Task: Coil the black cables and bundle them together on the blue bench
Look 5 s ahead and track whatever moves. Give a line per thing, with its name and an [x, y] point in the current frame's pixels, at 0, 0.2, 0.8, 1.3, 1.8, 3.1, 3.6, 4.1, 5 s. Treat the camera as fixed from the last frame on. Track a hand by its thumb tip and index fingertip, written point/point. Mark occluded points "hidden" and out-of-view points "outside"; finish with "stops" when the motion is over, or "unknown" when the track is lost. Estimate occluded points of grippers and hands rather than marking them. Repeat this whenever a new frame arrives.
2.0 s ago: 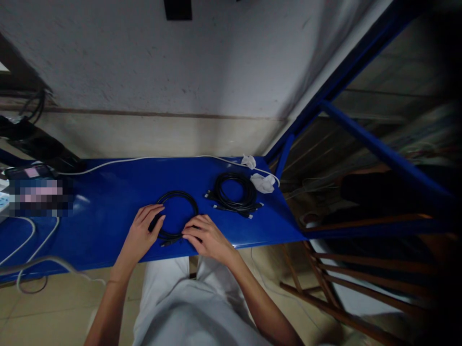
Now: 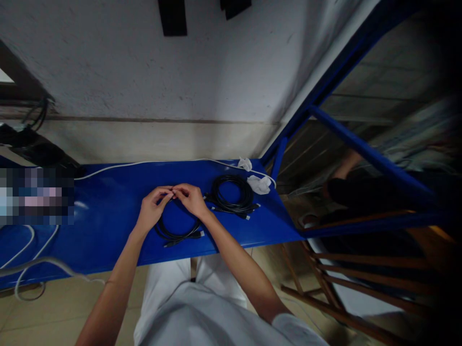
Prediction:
coiled black cable: [232, 192] [232, 192] [232, 192] [232, 192] [232, 192] [210, 185] [201, 187] [202, 198] [180, 217]
left hand: [171, 194]/[171, 193] [169, 194]/[167, 192] [170, 195]/[171, 189] [157, 188]/[158, 185] [145, 188]/[144, 182] [159, 192]/[162, 187] [206, 208]/[213, 201] [198, 220]/[202, 213] [183, 201]/[183, 195]
right hand: [173, 190]/[170, 192] [170, 194]/[167, 192] [172, 190]/[170, 190] [173, 190]/[170, 184] [212, 203]/[211, 189] [214, 207]/[211, 204] [214, 212]/[204, 208] [211, 226]/[199, 223] [182, 234]/[177, 233]

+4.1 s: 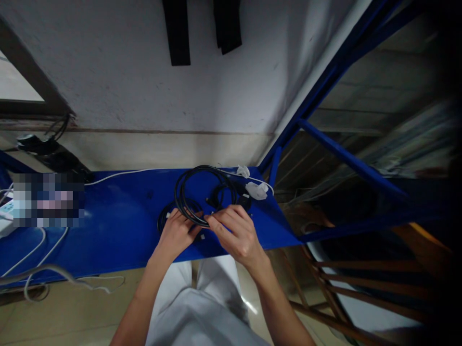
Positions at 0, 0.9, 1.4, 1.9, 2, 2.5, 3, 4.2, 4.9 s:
coiled black cable: [204, 195] [183, 218] stops
left hand: [200, 223]/[204, 216] [186, 204]/[185, 200] [190, 202]/[188, 203] [190, 201]/[190, 200] [189, 201]/[191, 201] [192, 203]/[195, 198] [197, 207]/[197, 203] [148, 189]/[146, 187] [150, 207]/[153, 202]
right hand: [212, 225]/[201, 221] [185, 237]/[179, 235] [184, 238]/[179, 236] [184, 237]/[179, 235] [183, 237]/[179, 234] [181, 237]/[179, 234] [179, 238]/[179, 234] [180, 238]/[177, 229] [223, 210]/[223, 200]

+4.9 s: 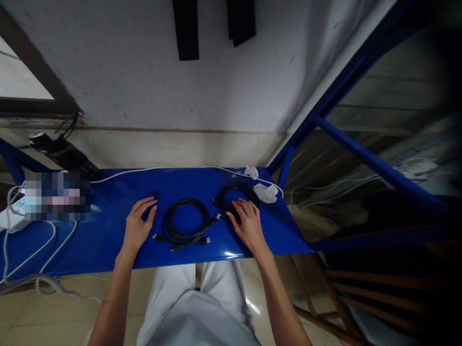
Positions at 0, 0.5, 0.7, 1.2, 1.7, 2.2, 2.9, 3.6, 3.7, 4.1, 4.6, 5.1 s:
coiled black cable: [238, 198] [238, 200] [238, 200] [240, 202] [225, 195] [187, 219] stops
left hand: [155, 207]/[158, 202] [155, 215]/[159, 211] [156, 216]/[159, 210] [156, 217]/[159, 210] [157, 218]/[160, 211] [161, 220]/[162, 208] [170, 222]/[174, 216] [171, 223]/[174, 218] [171, 223]/[173, 217] [181, 228]/[183, 216] [181, 217]/[185, 215] [188, 222]/[189, 214]
right hand: [229, 213]/[230, 203] [234, 217]/[232, 210] [238, 217]/[236, 213] [242, 211]/[240, 206] [224, 221]/[218, 215] [185, 241]/[181, 237] [184, 242]/[187, 240] [179, 255]/[186, 224] [181, 251]/[190, 219] [184, 246]/[189, 220] [185, 243]/[188, 218] [185, 243]/[191, 216]

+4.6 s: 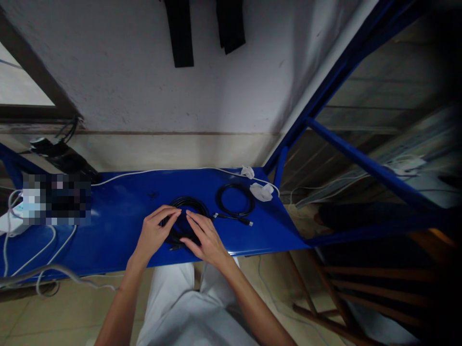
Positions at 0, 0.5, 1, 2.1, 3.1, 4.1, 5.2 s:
coiled black cable: [235, 200] [235, 200] [235, 200] [237, 204] [185, 219] stops
left hand: [179, 216]/[183, 214] [186, 221]/[187, 214] [149, 196]/[148, 195] [151, 222]/[153, 216] [175, 200]/[177, 189] [179, 197]/[178, 196] [175, 194]/[174, 195]
right hand: [183, 242]/[186, 217] [183, 242]/[189, 214] [212, 239]/[211, 224] [238, 222]/[236, 217] [185, 240]/[180, 235] [184, 239]/[184, 236] [192, 229]/[195, 231]

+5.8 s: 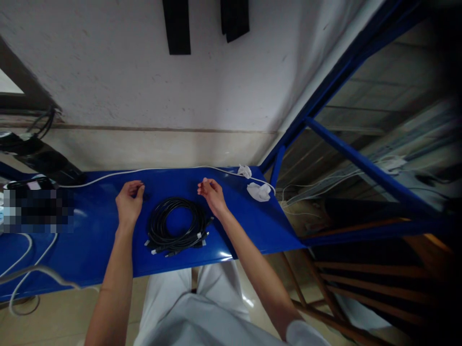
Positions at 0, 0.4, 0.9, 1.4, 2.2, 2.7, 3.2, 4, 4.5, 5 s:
coiled black cable: [177, 223] [177, 223] [177, 223] [178, 223] [202, 216] [210, 211] stops
left hand: [145, 185]/[142, 183] [155, 189]/[155, 185] [181, 186]/[183, 177] [163, 215]/[157, 202] [189, 209]/[190, 197] [165, 179]/[167, 174] [135, 177]/[135, 179] [139, 180]/[139, 180] [141, 181]/[141, 181] [144, 181]/[145, 180]
right hand: [203, 179]/[203, 185] [196, 170]/[187, 174] [205, 168]/[193, 173] [196, 182]/[196, 182] [215, 221]/[221, 203] [229, 178]/[229, 176] [239, 177]/[239, 180] [241, 178]/[240, 181] [242, 177]/[240, 181] [193, 243]/[197, 219]

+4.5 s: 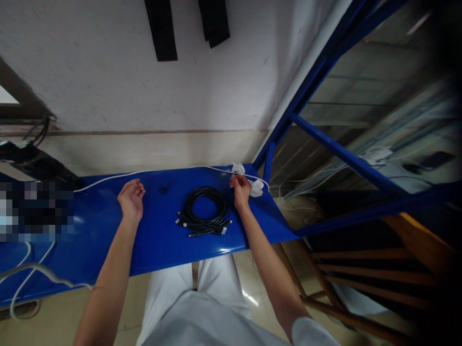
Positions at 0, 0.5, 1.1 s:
coiled black cable: [205, 209] [206, 208] [216, 188]
left hand: [136, 183]/[137, 183] [139, 183]/[140, 182] [165, 191]/[168, 183]
right hand: [234, 174]/[233, 179] [189, 240]/[193, 217] [206, 211]/[208, 194]

